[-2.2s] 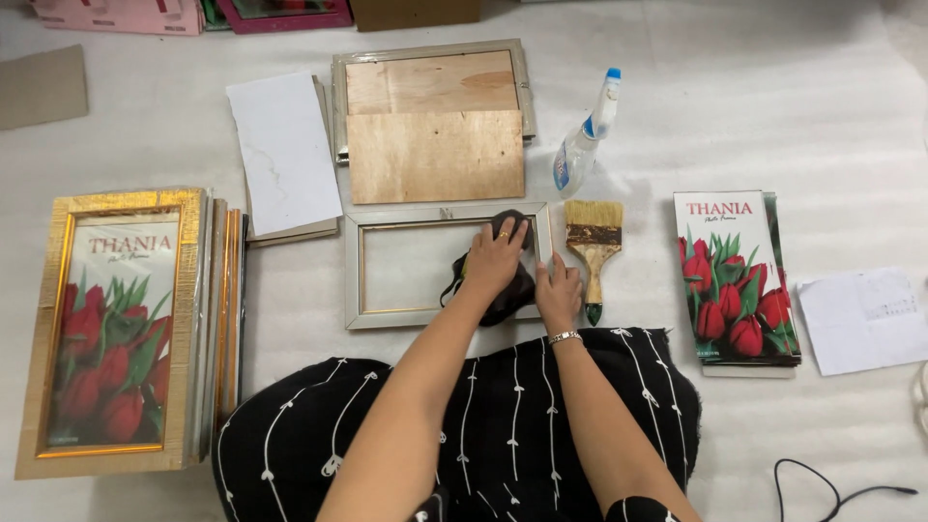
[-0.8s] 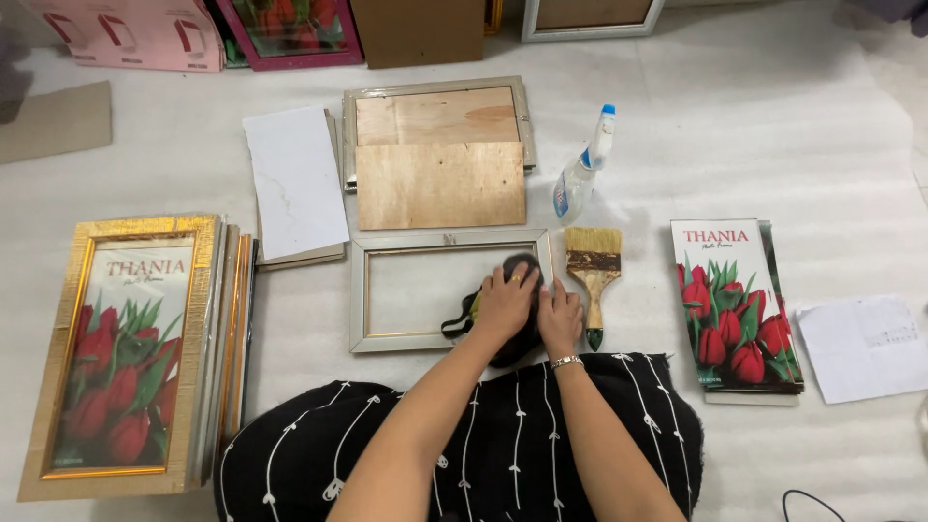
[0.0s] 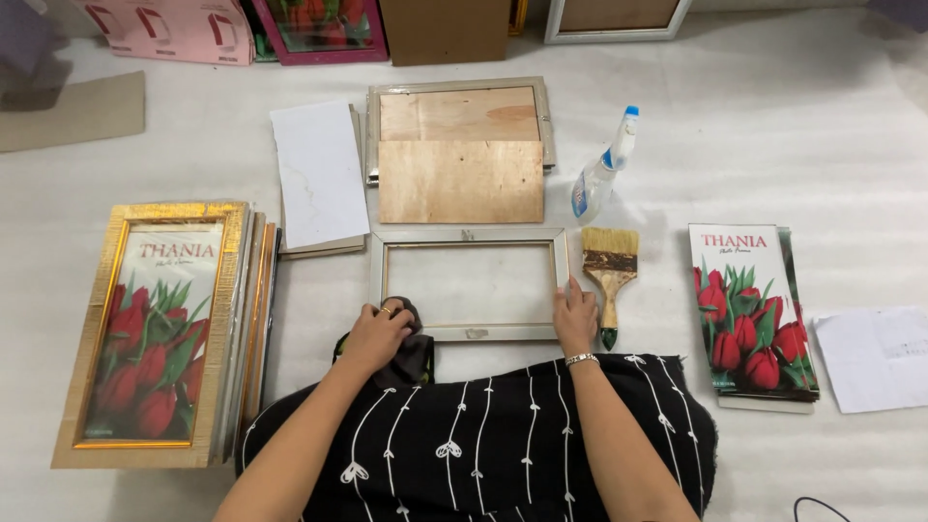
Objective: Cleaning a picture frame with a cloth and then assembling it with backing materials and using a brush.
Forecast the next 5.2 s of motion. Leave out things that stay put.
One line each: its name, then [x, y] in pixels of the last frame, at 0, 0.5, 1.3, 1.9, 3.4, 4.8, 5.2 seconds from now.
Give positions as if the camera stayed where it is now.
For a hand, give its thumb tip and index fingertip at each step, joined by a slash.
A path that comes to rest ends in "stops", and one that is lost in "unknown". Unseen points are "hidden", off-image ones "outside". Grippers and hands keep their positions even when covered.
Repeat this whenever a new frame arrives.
black and yellow cloth: [392, 345] [390, 350] [454, 322] [508, 314] [447, 323] [481, 309] [496, 307]
left hand: [407, 334]/[408, 324] [407, 332]/[407, 322] [465, 301]/[468, 271] [537, 296]/[531, 267] [453, 304]/[445, 274] [366, 287]/[373, 284] [371, 292]/[377, 288]
right hand: [559, 290]/[568, 280] [556, 296]/[568, 280] [557, 295]/[568, 280] [559, 295]/[570, 279] [552, 285]/[567, 274] [450, 321]/[430, 295] [465, 313]/[449, 284]

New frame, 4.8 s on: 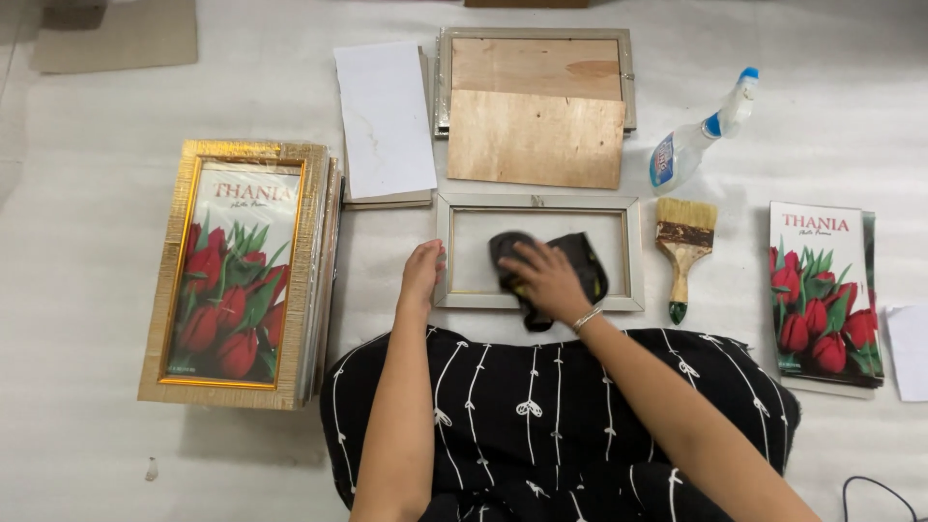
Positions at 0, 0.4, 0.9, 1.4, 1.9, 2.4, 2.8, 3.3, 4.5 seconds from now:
black and yellow cloth: [551, 276] [567, 274] [601, 254] [611, 285] [616, 281] [617, 270] [579, 293] [568, 262] [502, 252]
right hand: [517, 285]/[499, 258] [533, 279]/[519, 248] [577, 246]/[573, 212] [584, 277]/[597, 244] [598, 269]/[604, 239] [601, 255]/[604, 222] [536, 298]/[520, 267] [533, 256]/[533, 218] [471, 247]/[458, 215]

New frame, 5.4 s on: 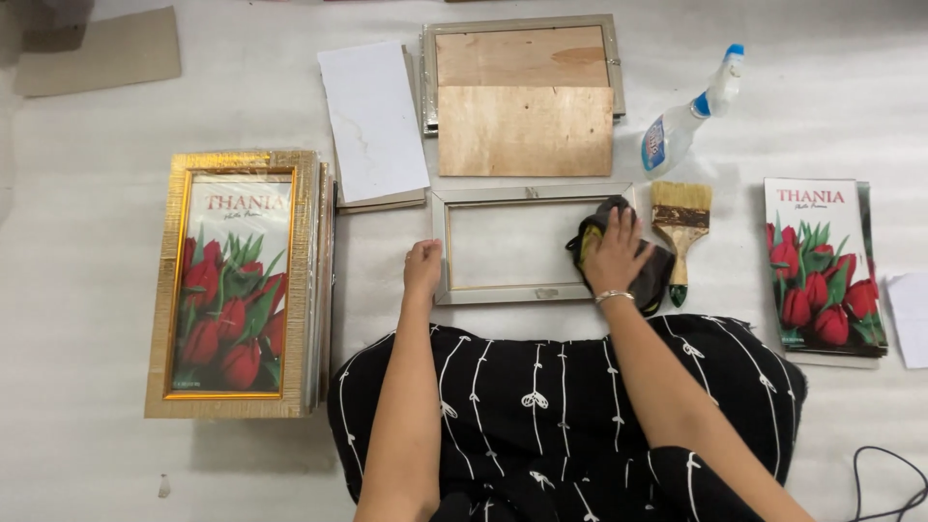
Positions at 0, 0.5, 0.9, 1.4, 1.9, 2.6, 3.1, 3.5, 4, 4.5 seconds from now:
black and yellow cloth: [624, 255] [504, 279] [614, 261] [552, 246] [561, 258] [512, 283] [639, 274] [612, 249] [597, 237] [550, 259]
left hand: [440, 244]/[436, 247] [441, 245]/[435, 246] [439, 246]/[433, 246] [439, 245]/[433, 245] [437, 247]/[434, 245] [446, 261]/[432, 244] [446, 271]/[430, 241] stops
right hand: [591, 240]/[611, 209] [465, 292]/[450, 255] [582, 252]/[591, 215] [510, 229]/[529, 198] [521, 259]/[510, 220] [481, 286]/[466, 255] [622, 269]/[608, 248] [579, 241]/[570, 208] [578, 225]/[565, 193] [530, 260]/[500, 235]

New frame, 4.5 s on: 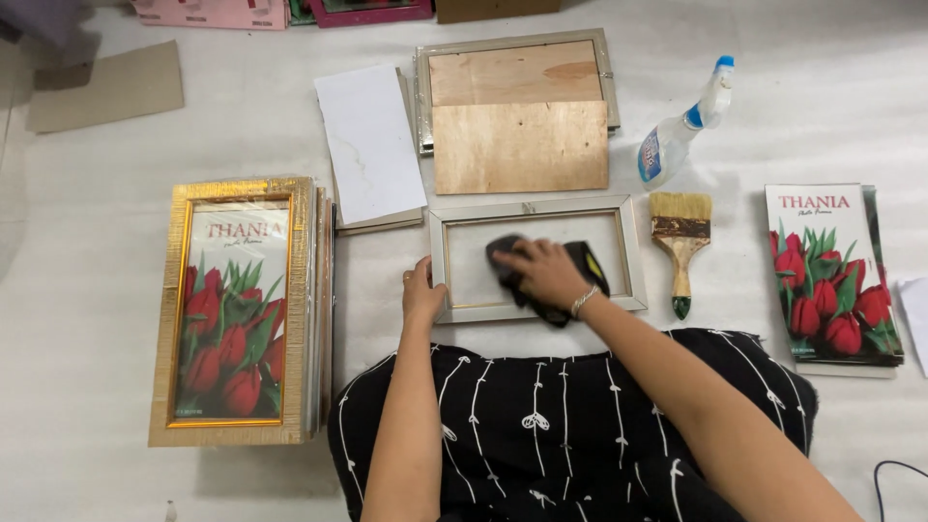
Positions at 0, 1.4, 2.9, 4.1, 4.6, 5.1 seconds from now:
black and yellow cloth: [548, 276] [511, 293] [671, 288] [503, 261] [584, 275] [529, 293]
right hand: [528, 277]/[497, 253] [479, 303]/[456, 284] [626, 292]/[625, 284] [454, 254]/[457, 227] [555, 266]/[550, 235] [487, 287]/[486, 255]

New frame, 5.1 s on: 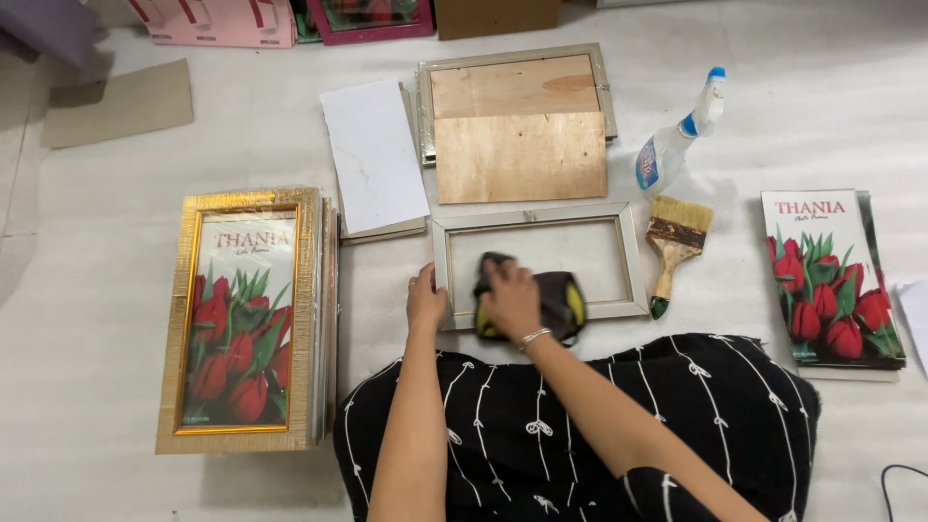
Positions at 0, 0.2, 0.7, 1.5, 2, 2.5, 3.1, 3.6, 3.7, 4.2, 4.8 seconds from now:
black and yellow cloth: [531, 300] [497, 310] [645, 304] [536, 313] [666, 299] [512, 313] [633, 297] [535, 308] [501, 312] [567, 286] [519, 288]
left hand: [442, 291]/[433, 267] [441, 291]/[432, 269] [443, 290]/[431, 269] [444, 290]/[433, 268] [444, 289]/[433, 269] [441, 272]/[434, 269] [443, 277]/[434, 270] [445, 274]/[434, 269] [441, 270]/[434, 269] [436, 269]/[434, 268] [439, 280]/[434, 268]
right hand: [489, 294]/[488, 263] [463, 312]/[451, 280] [610, 295]/[609, 277] [508, 316]/[493, 298] [630, 298]/[613, 292] [475, 322]/[462, 309] [618, 276]/[620, 255] [499, 300]/[501, 270] [467, 313]/[461, 284] [546, 271]/[544, 241] [492, 274]/[492, 245]

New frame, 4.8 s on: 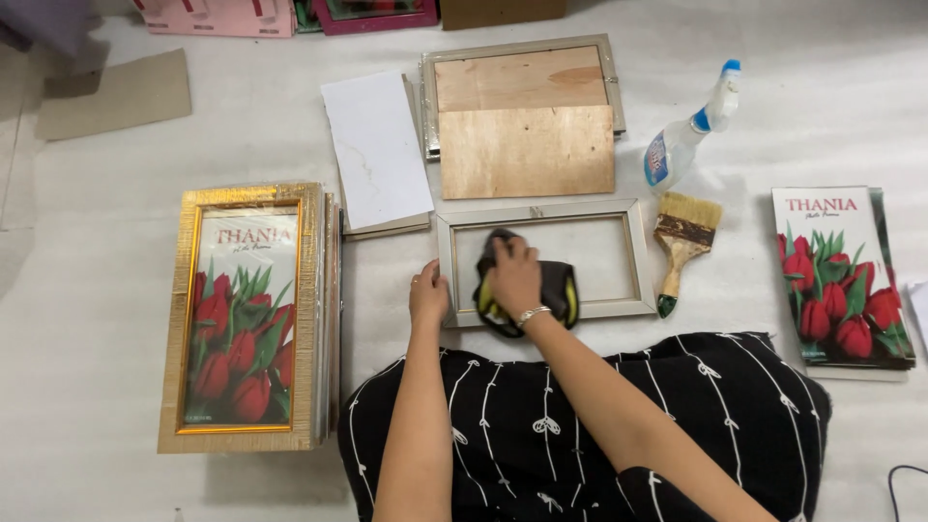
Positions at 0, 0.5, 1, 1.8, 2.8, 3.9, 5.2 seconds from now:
black and yellow cloth: [525, 286] [527, 271] [622, 279] [561, 298] [704, 279] [718, 285] [718, 285]
white paper sheet: [377, 149] [377, 149] [377, 149] [377, 149] [377, 149] [376, 154] [551, 273]
left hand: [444, 277]/[438, 264] [451, 283]/[438, 264] [450, 284]/[438, 265] [453, 319]/[438, 278] [447, 287]/[437, 277] [433, 268]/[432, 260] [484, 306]/[485, 273]
right hand: [497, 271]/[497, 242] [498, 254]/[491, 226] [606, 254]/[623, 229] [538, 301]/[516, 274] [688, 269]/[681, 240] [418, 195]/[424, 191] [635, 223]/[640, 206]

